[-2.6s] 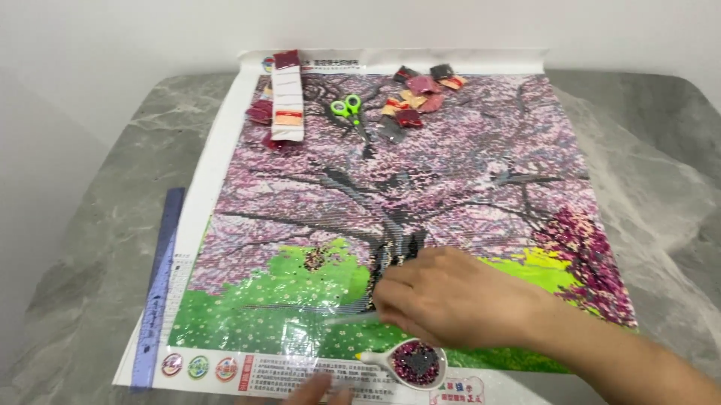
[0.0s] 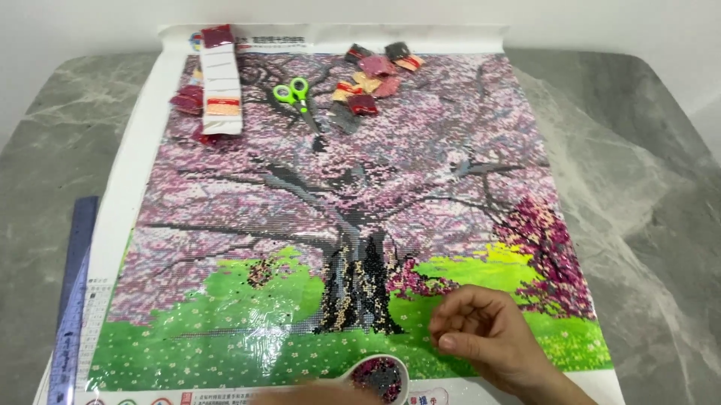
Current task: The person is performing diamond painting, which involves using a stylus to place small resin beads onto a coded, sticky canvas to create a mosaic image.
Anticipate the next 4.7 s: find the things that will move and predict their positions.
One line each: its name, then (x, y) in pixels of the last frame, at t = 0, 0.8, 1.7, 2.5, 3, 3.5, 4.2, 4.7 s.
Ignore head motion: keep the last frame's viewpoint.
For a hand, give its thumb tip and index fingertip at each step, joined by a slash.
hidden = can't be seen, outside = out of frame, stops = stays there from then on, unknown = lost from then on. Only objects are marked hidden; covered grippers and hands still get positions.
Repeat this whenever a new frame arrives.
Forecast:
translucent white stylus: hidden (386, 349) (385, 356) (394, 312) (397, 322) (399, 320) (382, 297) (369, 228)
small dark red wax piece: (435, 339) hidden hidden (457, 293) hidden hidden hidden (436, 310)
right hand: (440, 344)/(442, 321) (449, 380)/(467, 356) (454, 379)/(468, 354) (464, 299)/(472, 289) (447, 303)/(445, 301) (446, 305)/(445, 305) (429, 343)/(427, 304) (410, 389)/(379, 350)

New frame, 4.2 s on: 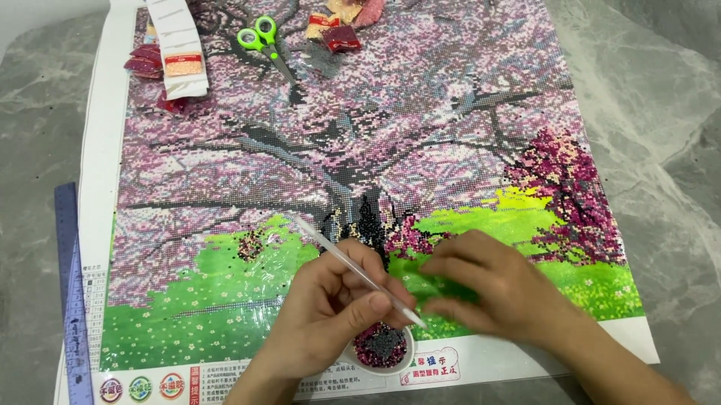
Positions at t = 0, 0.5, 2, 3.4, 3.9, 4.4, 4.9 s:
translucent white stylus: (360, 273) (345, 193) (373, 202) (443, 208) (433, 206) stops
left hand: (384, 299)/(383, 283) (383, 217)/(381, 207) (394, 210)/(396, 194) (452, 221)/(455, 208) (448, 218)/(453, 208) (444, 221)/(453, 214) (449, 219)/(454, 215)
right hand: (426, 312)/(423, 269) (403, 367)/(371, 324) (393, 319)/(365, 317) (399, 330)/(372, 321) (398, 316)/(383, 317) (405, 313)/(387, 315) (396, 313)/(387, 315)

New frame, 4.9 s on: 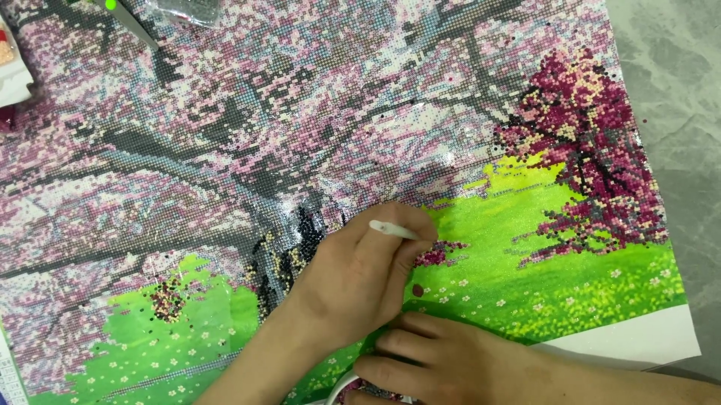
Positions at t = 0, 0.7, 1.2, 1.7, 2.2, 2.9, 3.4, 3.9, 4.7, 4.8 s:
translucent white stylus: (395, 231) outside outside outside outside outside outside outside outside outside
white spoon-shaped bead dish: (364, 394) outside outside outside outside outside outside stops
left hand: (416, 240)/(423, 233) outside/(298, 401) outside outside outside outside outside outside outside outside
right hand: (359, 390)/(348, 390) outside outside outside outside outside outside outside stops

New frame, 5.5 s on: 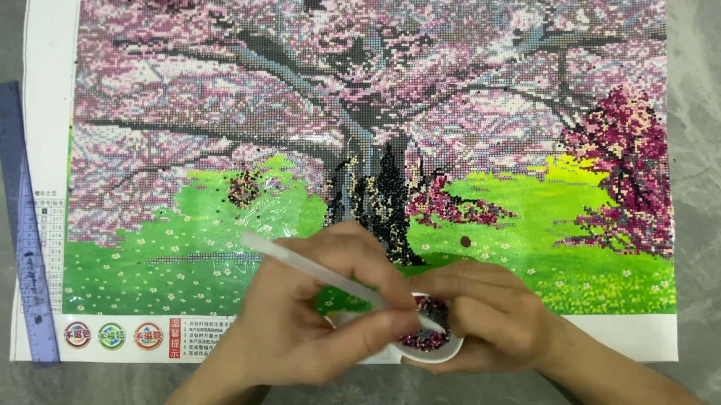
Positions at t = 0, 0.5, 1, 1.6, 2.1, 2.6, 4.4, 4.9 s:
translucent white stylus: (341, 282) (371, 106) (388, 107) (389, 110) (391, 110) (391, 113) hidden (386, 403)
white spoon-shaped bead dish: (425, 328) (415, 312) (411, 297) (411, 297) (411, 298) (410, 297) (417, 315) (469, 322)
left hand: (412, 316)/(406, 306) (413, 140)/(410, 142) (415, 139)/(413, 135) stops
right hand: (411, 358)/(464, 330) (428, 346)/(448, 314) (426, 306)/(446, 308) (423, 304)/(446, 308) (424, 304)/(446, 309) (425, 303)/(445, 309) (417, 351)/(447, 311) (452, 368)/(499, 342)

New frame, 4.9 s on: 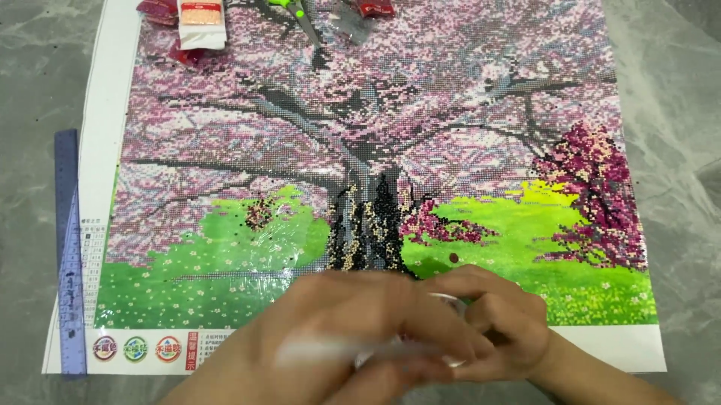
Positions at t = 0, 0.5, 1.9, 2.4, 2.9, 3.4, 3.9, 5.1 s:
translucent white stylus: (360, 349) (375, 324) (402, 319) (388, 287) (369, 266) (378, 210) (382, 160) (475, 202)
white spoon-shaped bead dish: (444, 315) (451, 323) (454, 333) (443, 331) (421, 312) (407, 310) (405, 287) (407, 302)
left hand: (448, 351)/(466, 330) (431, 333)/(429, 323) (450, 327)/(444, 322) (426, 308)/(407, 287) (402, 287)/(389, 263) (410, 226)/(404, 209) (408, 174)/(405, 163) (474, 218)/(491, 196)
right hand: (432, 358)/(472, 335) (426, 369)/(483, 322) (425, 379)/(493, 324) (423, 379)/(486, 320) (409, 344)/(456, 318) (404, 355)/(434, 311) (453, 187)/(475, 187) (397, 310)/(391, 297)

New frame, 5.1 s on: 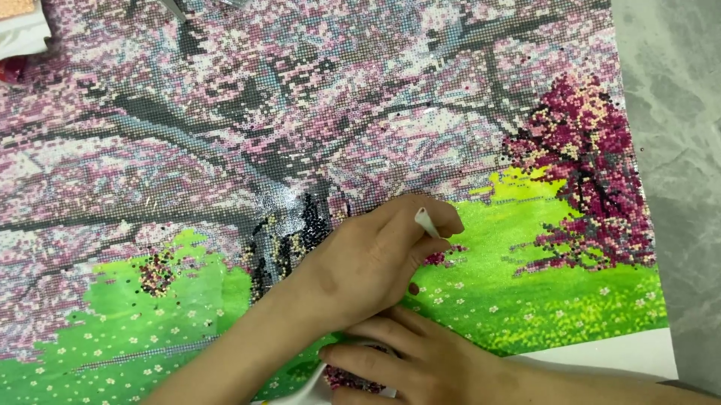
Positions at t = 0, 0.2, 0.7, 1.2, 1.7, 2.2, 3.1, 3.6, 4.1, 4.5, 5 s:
translucent white stylus: (428, 225) (430, 226) (425, 218) (420, 216) (415, 215) (412, 212) (422, 216) (416, 211) (421, 213) stops
left hand: (431, 246)/(448, 217) (430, 247)/(452, 225) (439, 243)/(440, 222) (440, 239)/(434, 228) (435, 238)/(434, 227) (433, 233)/(433, 221) (442, 240)/(433, 227) stops
right hand: (340, 394)/(329, 379) (342, 397)/(329, 385) (339, 394)/(329, 358) (337, 394)/(330, 360) (338, 392)/(329, 354) (345, 392)/(331, 382) (340, 389)/(327, 372) (344, 390)/(323, 381) (419, 375)/(442, 346) (437, 315)/(457, 259) (434, 313)/(450, 252)

